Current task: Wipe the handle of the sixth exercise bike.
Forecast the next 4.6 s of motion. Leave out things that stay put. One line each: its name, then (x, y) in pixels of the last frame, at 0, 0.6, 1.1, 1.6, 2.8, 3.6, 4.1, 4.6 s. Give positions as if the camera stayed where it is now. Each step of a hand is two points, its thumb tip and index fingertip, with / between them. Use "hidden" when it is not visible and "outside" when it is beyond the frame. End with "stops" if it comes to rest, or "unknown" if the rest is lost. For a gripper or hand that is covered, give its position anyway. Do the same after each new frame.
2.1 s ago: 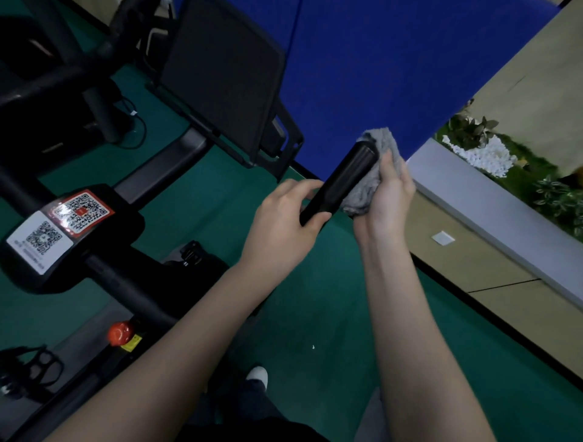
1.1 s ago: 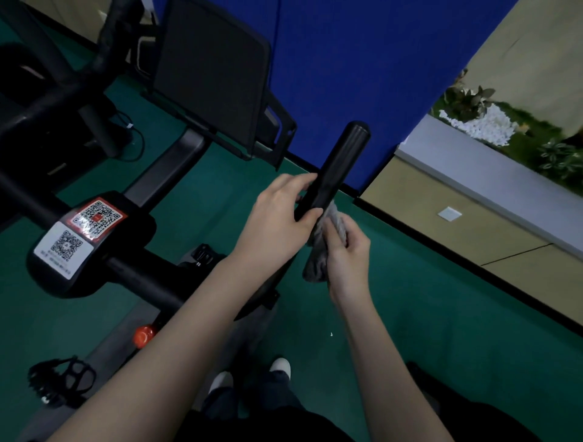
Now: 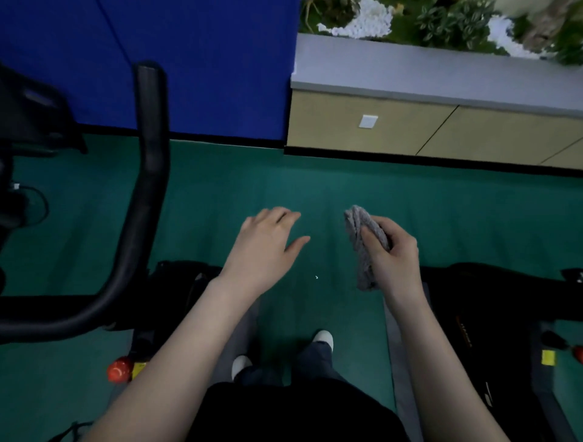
gray cleaning cloth: (366, 244) (470, 240) (443, 166) (384, 86) outside outside outside outside
left hand: (307, 233)/(298, 207) (361, 251)/(342, 229) (352, 180)/(335, 166) (309, 115)/(292, 109) (189, 48)/(170, 52) (98, 56)/(80, 69) (51, 59)/(37, 76) outside
right hand: (362, 228)/(355, 222) (468, 225)/(466, 220) (437, 159)/(436, 150) (378, 81)/(380, 74) outside outside outside outside

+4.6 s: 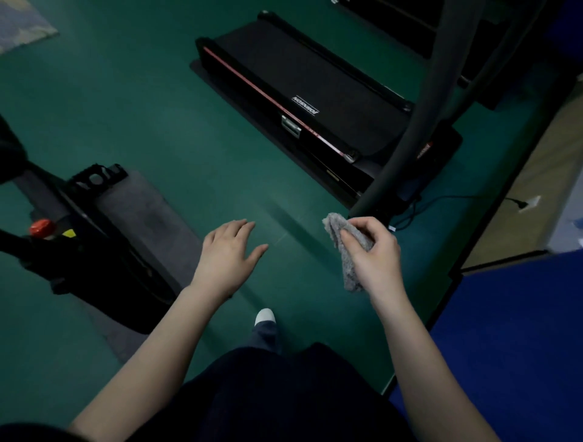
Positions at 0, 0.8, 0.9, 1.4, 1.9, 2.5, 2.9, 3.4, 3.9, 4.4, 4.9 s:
gray cleaning cloth: (347, 249) (271, 108) (268, 98) (193, 71) (88, 45) outside outside outside outside outside outside
left hand: (264, 242)/(250, 219) (206, 156)/(181, 151) (204, 149)/(179, 147) (149, 145)/(123, 151) (82, 133)/(57, 147) (43, 127)/(28, 160) (59, 129)/(55, 165) outside/(15, 188) outside outside outside
right hand: (343, 233)/(343, 227) (261, 101)/(259, 97) (257, 91)/(255, 87) (181, 70)/(178, 62) (74, 47)/(66, 39) outside outside outside outside outside outside

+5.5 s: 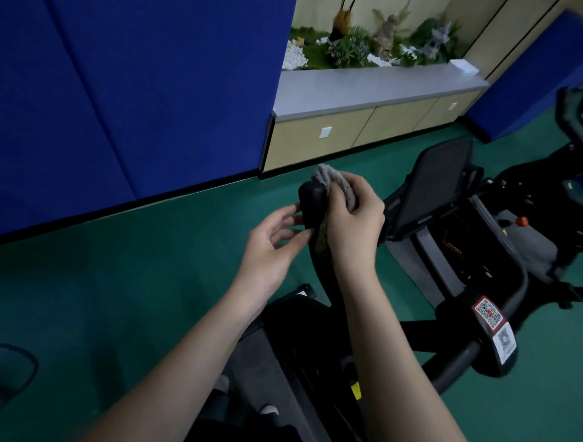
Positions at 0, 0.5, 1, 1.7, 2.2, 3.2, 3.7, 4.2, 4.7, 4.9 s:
gray cleaning cloth: (332, 199) (334, 223) (338, 244) (358, 252) (312, 218) (304, 203) (306, 214) (313, 175) (330, 229) (334, 249)
left hand: (311, 231)/(307, 204) (312, 228)/(306, 203) (310, 228)/(303, 203) (313, 244)/(308, 226) (328, 266)/(315, 252) (332, 260)/(309, 249) (333, 261)/(311, 249) (333, 265)/(313, 254) (301, 250)/(299, 234) (314, 206)/(312, 185)
right hand: (336, 185)/(327, 179) (333, 204)/(323, 200) (338, 227)/(327, 219) (351, 246)/(343, 232) (301, 219)/(293, 212) (289, 222)/(293, 225) (294, 230)/(296, 236) (302, 152)/(297, 163) (333, 206)/(322, 214) (338, 228)/(330, 237)

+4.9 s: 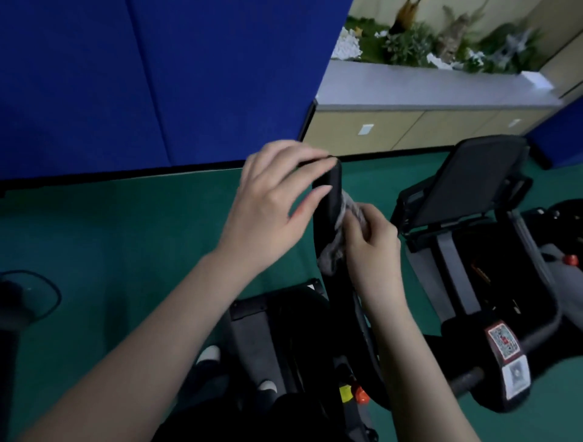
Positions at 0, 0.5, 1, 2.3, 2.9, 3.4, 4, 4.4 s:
gray cleaning cloth: (340, 233) (346, 258) (354, 284) (363, 306) (360, 311) (364, 338) (310, 271) (308, 259)
left hand: (324, 179)/(326, 158) (349, 187)/(334, 193) (357, 197)/(341, 203) (353, 215)/(335, 220) (353, 215)/(332, 219) (352, 219)/(334, 220) (339, 215)/(337, 220) (339, 214)/(334, 221)
right hand: (348, 212)/(338, 221) (343, 248)/(341, 236) (349, 275)/(347, 265) (356, 286)/(361, 288) (364, 308)/(366, 304) (358, 323)/(370, 336) (314, 265)/(321, 273) (305, 252)/(314, 257)

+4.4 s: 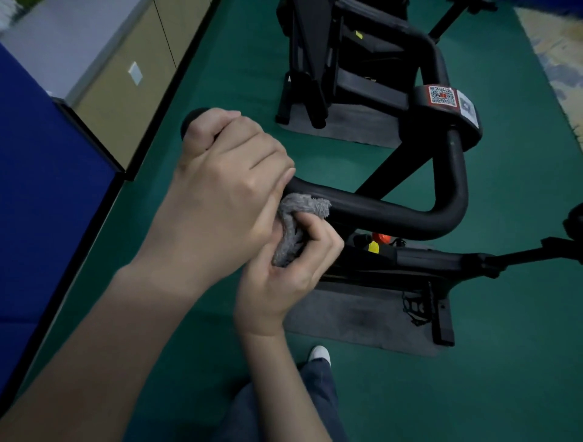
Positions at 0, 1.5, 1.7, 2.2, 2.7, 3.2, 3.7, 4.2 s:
gray cleaning cloth: (295, 224) (330, 272) (366, 273) (372, 280) (406, 213) (413, 214) (420, 212) (450, 205)
left hand: (276, 158)/(275, 168) (341, 190)/(333, 179) (348, 190)/(334, 182) (348, 186)/(335, 180) (346, 186)/(336, 181) (345, 188)/(333, 182) (345, 188)/(333, 185) (398, 200)/(375, 194)
right hand: (287, 223)/(296, 216) (330, 233)/(337, 219) (372, 239)/(380, 226) (377, 254)/(383, 245) (418, 226)/(411, 203) (407, 194)/(386, 191) (393, 193)/(373, 198) (438, 189)/(410, 199)

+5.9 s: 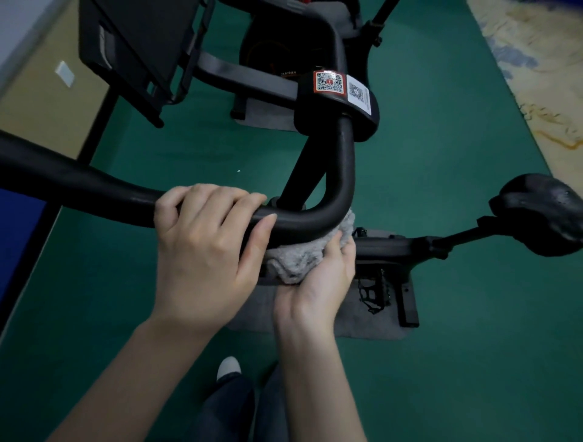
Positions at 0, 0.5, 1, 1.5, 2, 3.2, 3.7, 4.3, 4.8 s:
gray cleaning cloth: (308, 252) (355, 177) (326, 204) (335, 165) (352, 151) (347, 184) (358, 221) (324, 155) (318, 133)
left hand: (264, 205)/(255, 195) (278, 197)/(267, 201) (276, 194)/(268, 204) (275, 199)/(268, 208) (270, 198)/(265, 208) (322, 184)/(311, 202) (325, 181)/(314, 203) (327, 183)/(316, 203) (330, 183)/(317, 203)
right hand: (328, 234)/(335, 215) (352, 177)/(346, 165) (317, 194)/(308, 196) (321, 162)/(312, 162) (346, 147)/(341, 140) (344, 160)/(339, 161) (347, 188)/(338, 191) (316, 162)/(311, 163) (307, 137)/(314, 129)

